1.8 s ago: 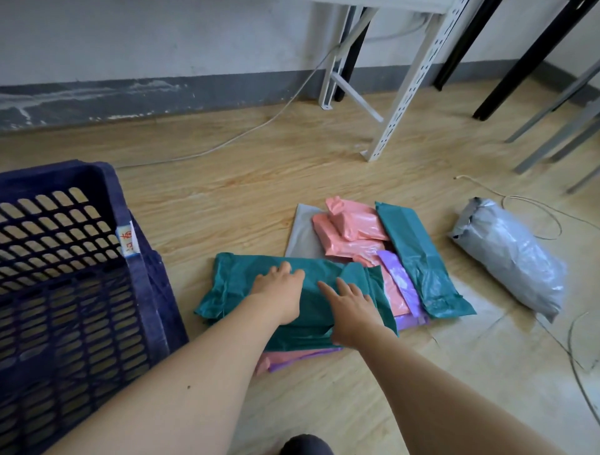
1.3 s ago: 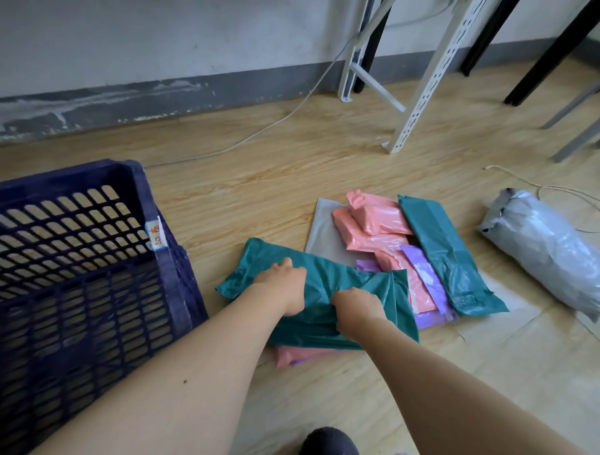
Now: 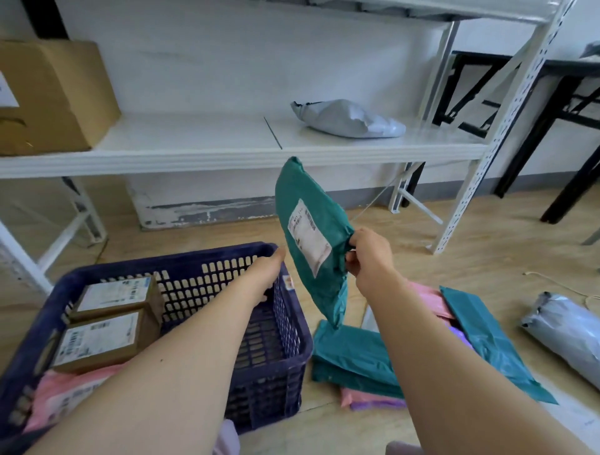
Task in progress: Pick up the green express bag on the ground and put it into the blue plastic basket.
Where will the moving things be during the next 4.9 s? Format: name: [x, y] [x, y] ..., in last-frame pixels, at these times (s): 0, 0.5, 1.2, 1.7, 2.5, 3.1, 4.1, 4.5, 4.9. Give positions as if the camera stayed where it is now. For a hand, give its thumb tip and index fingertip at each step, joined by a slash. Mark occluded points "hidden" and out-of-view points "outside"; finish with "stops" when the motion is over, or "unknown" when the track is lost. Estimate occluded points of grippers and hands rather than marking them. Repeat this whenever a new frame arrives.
green express bag: [313, 239] [253, 268] [219, 316] [210, 348] [204, 357] [200, 357] [220, 345] stops
left hand: [284, 244]/[274, 264] [232, 273]/[236, 274] [184, 349]/[188, 346] unknown
right hand: [357, 251]/[346, 239] [292, 280]/[289, 278] [243, 311]/[243, 298] [231, 344]/[241, 338] [216, 355]/[224, 362] [214, 392]/[219, 403] [269, 273]/[255, 272] [376, 280]/[363, 277] [400, 335]/[388, 328]

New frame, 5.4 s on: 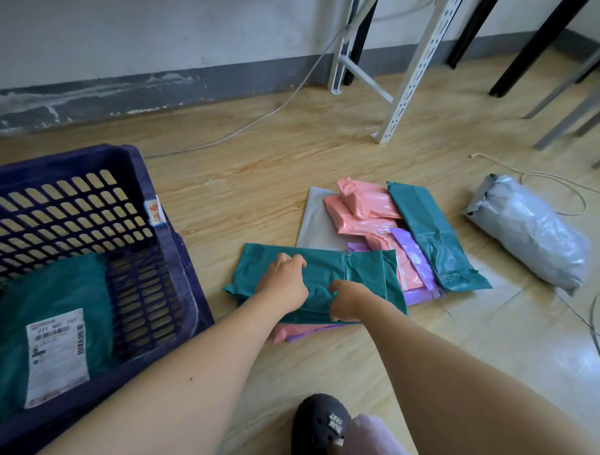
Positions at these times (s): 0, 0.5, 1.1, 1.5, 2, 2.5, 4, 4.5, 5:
green express bag: [319, 280] [313, 276] [307, 216] [309, 246] [335, 209] [150, 104] [120, 298] [125, 312] [123, 311]
left hand: [293, 282]/[302, 259] [292, 287]/[296, 252] [278, 225]/[276, 228] [293, 234]/[293, 239] [282, 193]/[289, 132] [111, 177]/[86, 172] [122, 321]/[117, 325] [116, 323]/[100, 293] [118, 362]/[140, 308]
right hand: [338, 310]/[330, 287] [350, 265]/[344, 259] [365, 221]/[389, 174] [350, 226]/[336, 177] [372, 204]/[366, 197] [227, 112]/[225, 134] [159, 291]/[165, 243] [165, 308]/[169, 303] [161, 343]/[164, 333]

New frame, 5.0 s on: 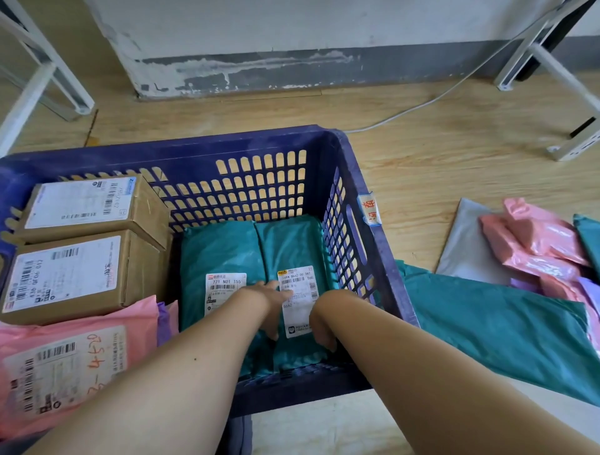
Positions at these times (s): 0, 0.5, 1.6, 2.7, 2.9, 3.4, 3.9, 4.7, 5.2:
green express bag: [295, 291] [314, 282] stops
green express bag: [497, 324] [497, 324] [497, 324] [497, 324] [503, 321] outside outside hidden [203, 185]
left hand: [277, 334]/[292, 286] [281, 287]/[291, 271] outside [486, 328]/[474, 303] [485, 332]/[475, 307] [569, 283]/[546, 250] outside [337, 171]/[302, 129] [179, 209]/[164, 195]
right hand: [327, 334]/[320, 321] [319, 279]/[321, 288] outside [525, 396]/[497, 326] [526, 390]/[507, 333] outside outside [537, 183]/[519, 183] [312, 223]/[298, 218]

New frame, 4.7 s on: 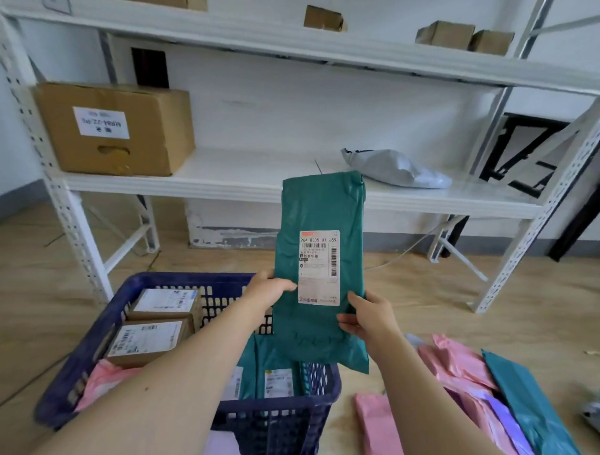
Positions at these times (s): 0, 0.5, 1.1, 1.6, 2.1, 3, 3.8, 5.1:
green express bag: [321, 267] [265, 285] [234, 336] [236, 353] [228, 359] [237, 349] stops
left hand: [295, 286]/[288, 274] [239, 298]/[234, 293] [223, 362]/[222, 350] [212, 368]/[216, 359] [227, 358]/[233, 345] [231, 394]/[228, 371] [343, 299]/[349, 293] [506, 450]/[513, 425]
right hand: [349, 293]/[343, 292] [289, 310]/[284, 308] [268, 348]/[259, 351] [260, 376]/[262, 376] [240, 400]/[246, 408] [253, 375]/[252, 372] [374, 316]/[360, 308] outside

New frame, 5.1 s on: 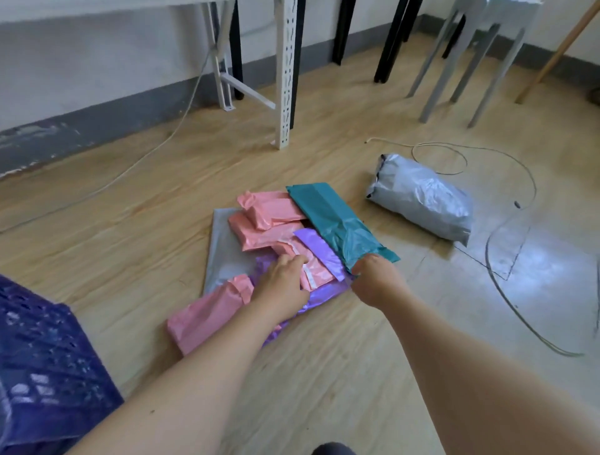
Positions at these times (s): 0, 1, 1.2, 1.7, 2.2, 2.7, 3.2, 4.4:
green express bag: [339, 223] [325, 218] [331, 229] [386, 266] [177, 362] outside outside outside
left hand: [302, 290]/[306, 258] [282, 282]/[289, 260] [277, 283]/[282, 256] [230, 308]/[236, 266] [137, 358]/[139, 260] outside outside outside
right hand: [357, 278]/[355, 274] [352, 260]/[347, 256] [357, 249]/[349, 236] [372, 218]/[360, 218] [215, 178]/[153, 160] unknown

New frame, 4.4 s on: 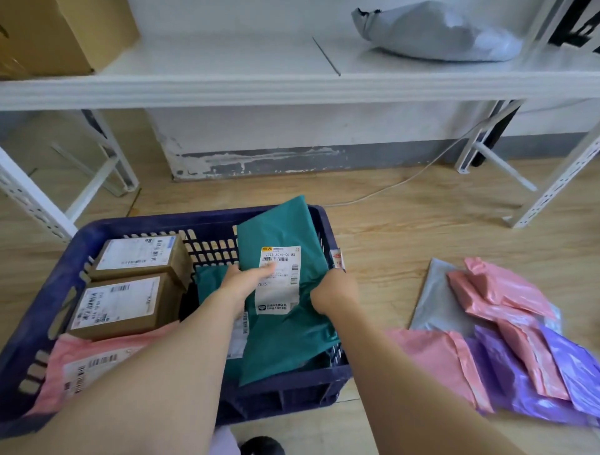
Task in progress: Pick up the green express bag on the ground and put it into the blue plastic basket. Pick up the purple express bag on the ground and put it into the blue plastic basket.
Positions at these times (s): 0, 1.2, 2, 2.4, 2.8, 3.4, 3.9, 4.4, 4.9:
green express bag: [284, 286] [285, 322] [285, 325] [287, 321] [293, 312] stops
left hand: [282, 266]/[262, 268] [283, 354]/[285, 294] [279, 374]/[290, 310] [277, 348]/[281, 305] [308, 280]/[305, 264] [466, 313]/[473, 291] [515, 363]/[502, 331] [465, 398]/[470, 344] [436, 406]/[435, 343]

